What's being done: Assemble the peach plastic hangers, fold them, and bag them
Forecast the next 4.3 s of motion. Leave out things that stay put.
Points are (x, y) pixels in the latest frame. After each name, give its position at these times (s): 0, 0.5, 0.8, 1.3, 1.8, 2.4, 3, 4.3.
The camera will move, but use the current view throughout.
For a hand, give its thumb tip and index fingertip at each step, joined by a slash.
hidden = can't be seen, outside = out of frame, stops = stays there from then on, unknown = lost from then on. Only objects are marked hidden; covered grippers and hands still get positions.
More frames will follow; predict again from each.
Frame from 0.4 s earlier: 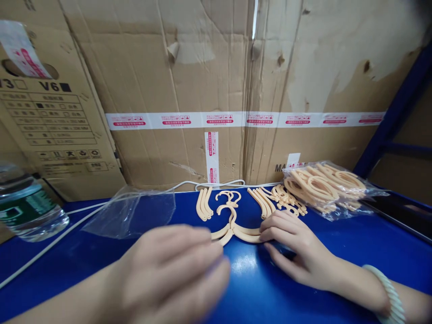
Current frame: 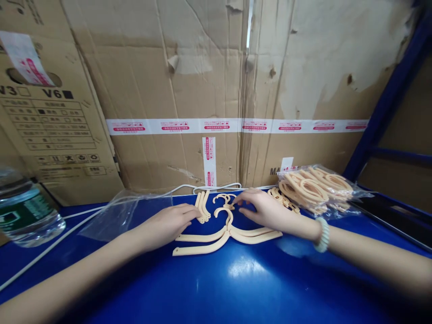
peach plastic hanger hook: (232, 198) (230, 200) (230, 187) (243, 217) (246, 224) (247, 228) (244, 232) (233, 231)
peach plastic hanger arm: (197, 202) (189, 210) (190, 207) (226, 232) (202, 238) (200, 250) (203, 258) (203, 237)
left hand: (190, 220)/(203, 219) (195, 220)/(202, 220) (196, 216)/(202, 218) (223, 250)/(228, 245) (223, 255)/(214, 256) (224, 258)/(214, 269) (226, 264)/(218, 277) (232, 263)/(218, 252)
right hand: (241, 209)/(234, 206) (228, 206)/(223, 206) (236, 192)/(233, 191) (244, 243)/(236, 235) (242, 247)/(245, 242) (241, 255)/(242, 263) (237, 263)/(242, 258) (255, 221)/(247, 221)

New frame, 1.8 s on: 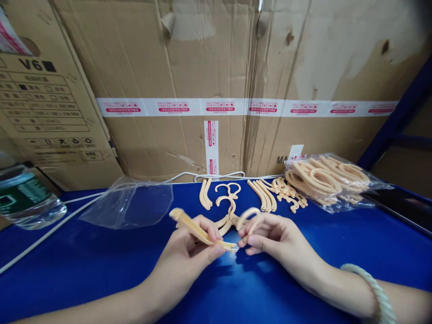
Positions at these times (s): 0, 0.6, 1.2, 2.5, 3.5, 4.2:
peach plastic hanger hook: (250, 214) (252, 219) (248, 224) (235, 222) (233, 216) (246, 229)
peach plastic hanger arm: (199, 233) (197, 247) (201, 256) (201, 230) (197, 227) (196, 228)
peach plastic hanger arm: (260, 195) (260, 195) (260, 195) (260, 195) (261, 186) (268, 198)
left hand: (225, 246)/(214, 246) (225, 248)/(215, 260) (227, 255)/(218, 268) (234, 253)/(219, 242) (229, 247)/(216, 236) (230, 247)/(216, 236)
right hand: (246, 239)/(248, 233) (244, 247)/(245, 254) (239, 255)/(245, 249) (261, 212)/(251, 211) (279, 182)/(272, 182) (257, 221)/(256, 199)

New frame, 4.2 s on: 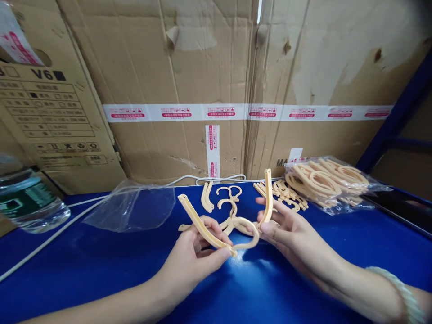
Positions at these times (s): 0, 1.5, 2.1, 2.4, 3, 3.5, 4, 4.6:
peach plastic hanger hook: (248, 230) (224, 243) (232, 228) (232, 219) (241, 211) (249, 211) (231, 210) (231, 204)
peach plastic hanger arm: (201, 229) (213, 234) (209, 231) (198, 232) (190, 226) (197, 248) (204, 242) (210, 236)
peach plastic hanger arm: (269, 200) (263, 235) (269, 232) (278, 228) (256, 262) (259, 246) (258, 239) (259, 237)
left hand: (232, 249)/(219, 238) (238, 268)/(229, 251) (238, 263)/(225, 247) (231, 247)/(217, 243) (223, 234)/(209, 235) (211, 237)/(207, 247) unknown
right hand: (258, 223)/(257, 202) (244, 263)/(246, 254) (242, 263)/(248, 255) (246, 242)/(259, 243) (259, 234)/(254, 229) (260, 249)/(255, 252) (261, 243)/(255, 245) (260, 238)/(252, 225)

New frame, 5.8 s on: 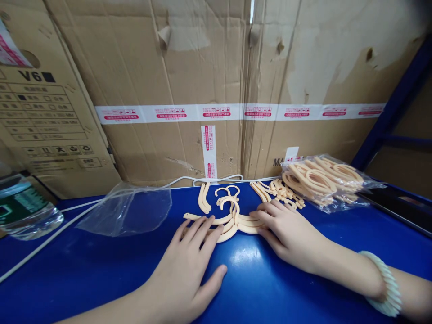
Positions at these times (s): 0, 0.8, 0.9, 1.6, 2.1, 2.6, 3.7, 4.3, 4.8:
left hand: (222, 265)/(225, 228) (219, 267)/(232, 244) (218, 266)/(231, 243) (220, 267)/(233, 244) (220, 267)/(230, 284) (216, 266)/(226, 286) (215, 263)/(227, 282) (211, 257)/(224, 275) (189, 202)/(192, 206)
right hand: (261, 228)/(255, 225) (261, 242)/(259, 245) (262, 236)/(262, 242) (255, 240)/(257, 249) (255, 243)/(256, 253) stops

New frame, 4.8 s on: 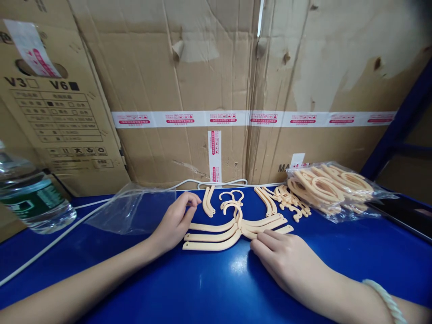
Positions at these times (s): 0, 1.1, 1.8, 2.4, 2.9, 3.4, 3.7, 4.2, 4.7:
peach plastic hanger hook: (226, 194) (226, 194) (229, 194) (251, 175) (245, 217) (244, 225) (246, 230) (249, 219) (254, 218)
peach plastic hanger arm: (205, 202) (205, 202) (205, 202) (198, 203) (196, 206) (205, 205) (213, 205) (217, 230) (204, 242)
left hand: (194, 204)/(197, 208) (189, 202)/(191, 209) (187, 215)/(209, 201) (187, 213)/(204, 213) (192, 207)/(199, 215) unknown
right hand: (259, 250)/(260, 260) (239, 205)/(234, 203) (241, 203)/(240, 203) (253, 196)/(257, 192) (244, 253)/(242, 243) (245, 261)/(241, 256) (248, 244)/(241, 248) (245, 249)/(256, 233) (247, 239)/(246, 241)

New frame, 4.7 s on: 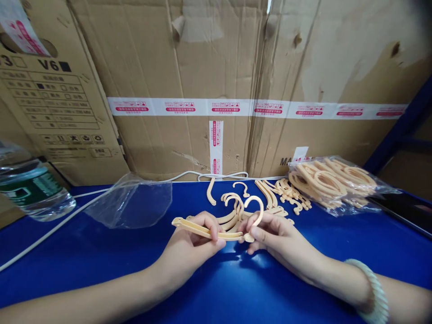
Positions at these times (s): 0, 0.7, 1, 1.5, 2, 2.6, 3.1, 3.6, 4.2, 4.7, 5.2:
peach plastic hanger hook: (257, 209) (255, 213) (256, 217) (257, 219) (250, 225) (238, 217) (237, 215) (237, 215) (233, 219) (224, 227) (227, 238)
peach plastic hanger arm: (205, 232) (210, 247) (210, 250) (211, 248) (216, 232) (211, 226) (211, 224) (210, 224) (210, 222) (212, 224) (215, 231)
peach plastic hanger arm: (267, 193) (267, 193) (267, 193) (267, 193) (267, 193) (267, 193) (266, 190) (254, 184) (272, 207) (265, 224) (261, 229)
left hand: (226, 239)/(213, 244) (228, 247)/(221, 262) (230, 248)/(222, 266) (232, 256)/(221, 263) (239, 256)/(227, 224) (238, 248)/(220, 225) (235, 246)/(221, 224) (236, 246)/(220, 223) (236, 246)/(220, 225) (237, 252)/(226, 236) (237, 261)/(229, 243)
right hand: (248, 230)/(247, 232) (246, 237)/(246, 238) (246, 240)/(249, 239) (245, 240)/(251, 240) (239, 257)/(248, 256) (274, 194)/(266, 196) (268, 203)/(264, 209) (281, 192)/(269, 187) (254, 238)/(251, 224) (246, 256)/(245, 236) (242, 264)/(245, 253)

